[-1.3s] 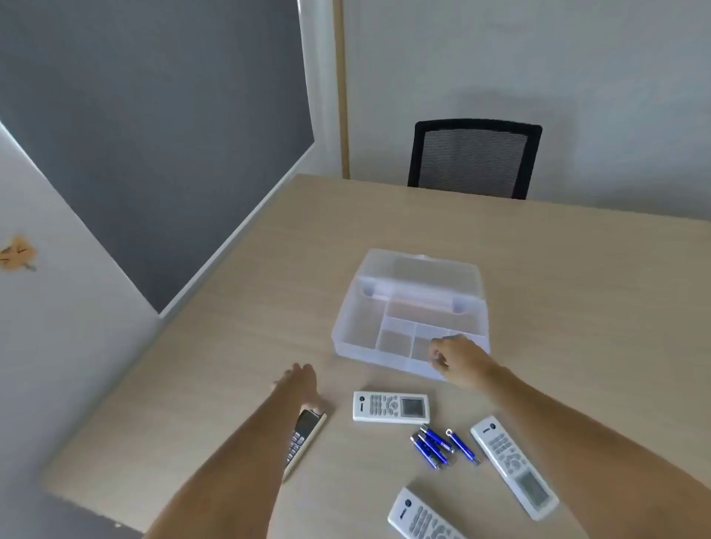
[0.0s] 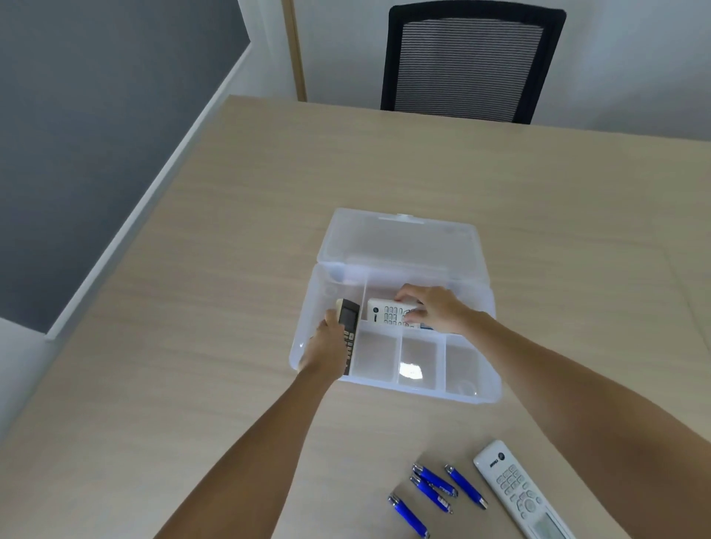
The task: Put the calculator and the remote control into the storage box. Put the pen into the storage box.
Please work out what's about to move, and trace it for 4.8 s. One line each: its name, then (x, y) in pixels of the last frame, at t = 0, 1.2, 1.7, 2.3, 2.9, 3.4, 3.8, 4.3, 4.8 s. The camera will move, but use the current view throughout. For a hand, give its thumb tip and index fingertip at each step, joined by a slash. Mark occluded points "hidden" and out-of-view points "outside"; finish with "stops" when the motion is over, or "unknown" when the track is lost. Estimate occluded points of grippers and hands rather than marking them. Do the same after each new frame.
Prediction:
white remote control: hidden outside (420, 301) (404, 315) hidden hidden hidden hidden hidden
white remote control: (526, 498) (521, 494) (575, 370) (446, 293) (403, 309) stops
bunch of blue pens: (424, 497) (424, 497) (424, 497) (424, 497) (424, 497) (421, 488) (435, 488) (361, 405) (403, 390)
blue pen: (467, 487) (467, 487) (467, 487) (467, 487) (467, 487) (462, 476) (521, 481) (425, 445) (475, 365)
left hand: (336, 332)/(329, 314) outside (434, 291)/(435, 279) (373, 292)/(372, 289) (332, 349)/(334, 335) outside/(399, 530) outside/(415, 494) (364, 417)/(364, 428) (473, 374)/(469, 362)
right hand: (408, 318)/(401, 305) (519, 527)/(537, 501) (589, 381)/(574, 368) (460, 298)/(456, 281) (440, 332)/(434, 313) (470, 495)/(467, 474) (520, 494)/(525, 497) (429, 460)/(435, 451) (474, 360)/(479, 359)

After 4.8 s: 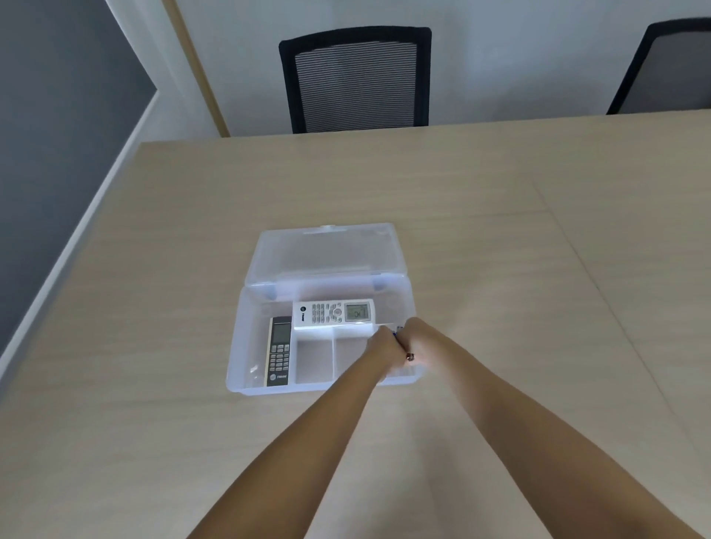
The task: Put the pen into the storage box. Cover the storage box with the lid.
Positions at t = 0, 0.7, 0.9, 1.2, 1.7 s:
bunch of blue pens: (342, 385) (389, 356) (389, 356) (389, 356) hidden
clear plastic storage box with hinged lid: (325, 312) (325, 312) (331, 302) (329, 296) (327, 335)
left hand: (399, 355)/(396, 345) (233, 350)/(234, 335) (232, 349)/(232, 335) (237, 345)/(240, 338) (220, 338)/(242, 349)
right hand: (400, 343)/(401, 340) (394, 274)/(397, 272) (395, 270)/(398, 254) (414, 214)/(394, 230) (398, 354)/(410, 333)

